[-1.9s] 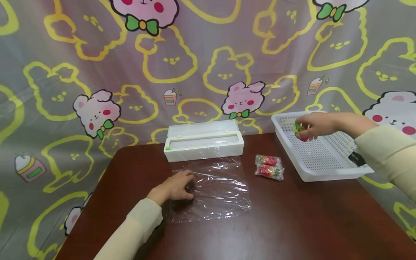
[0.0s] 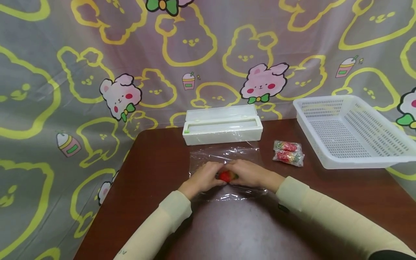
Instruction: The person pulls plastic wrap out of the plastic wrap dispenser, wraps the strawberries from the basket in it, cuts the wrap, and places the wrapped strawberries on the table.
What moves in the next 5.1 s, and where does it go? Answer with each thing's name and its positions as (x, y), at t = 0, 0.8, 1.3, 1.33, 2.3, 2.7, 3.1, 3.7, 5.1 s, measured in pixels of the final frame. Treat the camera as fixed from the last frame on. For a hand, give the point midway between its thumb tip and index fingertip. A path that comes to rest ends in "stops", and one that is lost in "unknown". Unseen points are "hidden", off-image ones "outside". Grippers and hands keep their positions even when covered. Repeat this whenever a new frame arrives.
left hand: (226, 178) (198, 199) (199, 200) (199, 200) (192, 194) (190, 189) (191, 181) (192, 177) (197, 179)
right hand: (225, 178) (262, 194) (265, 192) (264, 192) (265, 189) (263, 184) (262, 174) (261, 173) (253, 171)

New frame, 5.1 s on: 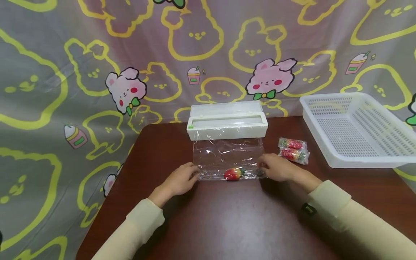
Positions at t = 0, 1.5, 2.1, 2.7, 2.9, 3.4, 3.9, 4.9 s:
red and yellow strawberry: (233, 174) (233, 174) (233, 170) (233, 164) (232, 162) stops
left hand: (201, 175) (202, 178) (200, 174) (200, 163) (201, 162) (203, 155) (211, 165) (196, 168)
right hand: (257, 168) (261, 175) (262, 170) (262, 161) (261, 160) (259, 151) (255, 167) (265, 163)

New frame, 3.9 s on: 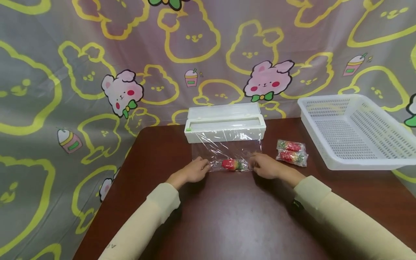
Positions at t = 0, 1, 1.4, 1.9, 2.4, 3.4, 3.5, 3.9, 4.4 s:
red and yellow strawberry: (231, 165) (232, 163) (232, 162) (232, 161) (229, 157) (228, 151) stops
clear plastic wrap sheet: (228, 158) (228, 157) (228, 156) (228, 155) (227, 154) (228, 150) stops
left hand: (209, 168) (193, 171) (211, 169) (203, 165) (201, 158) (199, 147) (203, 147) (217, 151) (204, 151)
right hand: (253, 169) (263, 165) (253, 164) (255, 164) (255, 158) (258, 147) (255, 146) (242, 154) (252, 151)

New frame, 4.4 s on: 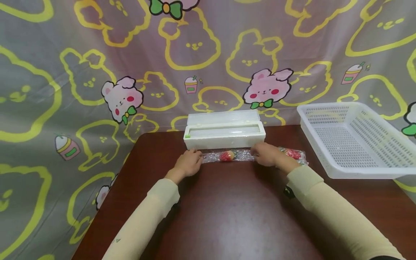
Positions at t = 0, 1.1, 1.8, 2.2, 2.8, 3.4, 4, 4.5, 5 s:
red and yellow strawberry: (228, 156) (227, 157) (227, 157) (227, 157) (227, 157) (227, 157) (227, 156) (228, 155) (228, 166)
clear plastic wrap sheet: (227, 155) (227, 157) (212, 158) (210, 159) (218, 156) (228, 157) (227, 156) (224, 154) (223, 161)
green sliding cutter of the dispenser: (187, 136) (187, 136) hidden hidden hidden (259, 132) (262, 132) stops
left hand: (204, 158) (198, 152) (196, 153) (197, 152) (197, 151) (197, 151) (204, 163) (198, 160) (194, 170)
right hand: (252, 157) (245, 151) (188, 142) (188, 146) (209, 143) (261, 138) (251, 162) (253, 158) (257, 168)

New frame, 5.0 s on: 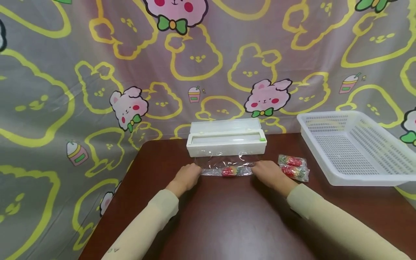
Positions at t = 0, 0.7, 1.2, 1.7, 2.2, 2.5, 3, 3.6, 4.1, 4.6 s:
red and yellow strawberry: (230, 172) (236, 197) (237, 191) (236, 188) (236, 185) (235, 185) (237, 187) (236, 184) (235, 179) (234, 177)
clear plastic wrap sheet: (226, 168) (233, 190) (235, 187) (236, 187) (236, 185) (236, 184) (237, 186) (237, 184) (237, 179) (233, 177)
left hand: (197, 176) (201, 202) (200, 194) (203, 187) (215, 183) (224, 193) (206, 197) (210, 187) (213, 175) (221, 177)
right hand: (258, 174) (268, 197) (271, 194) (271, 189) (261, 182) (251, 192) (274, 194) (267, 186) (261, 175) (246, 187)

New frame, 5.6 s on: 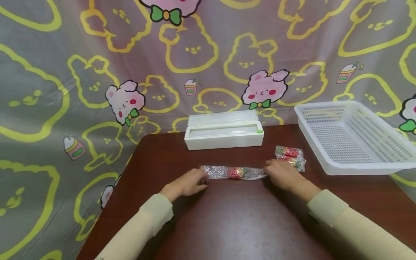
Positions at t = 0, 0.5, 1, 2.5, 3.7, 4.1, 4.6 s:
red and yellow strawberry: (236, 173) (236, 173) (234, 173) (228, 166) (227, 163) (230, 166) (229, 169)
clear plastic wrap sheet: (234, 173) (237, 173) (236, 173) (227, 166) (225, 163) (226, 165) (228, 169)
left hand: (208, 184) (214, 180) (208, 182) (229, 164) (228, 157) (229, 163) (228, 166)
right hand: (269, 176) (263, 180) (267, 170) (231, 168) (230, 167) (229, 167) (237, 172)

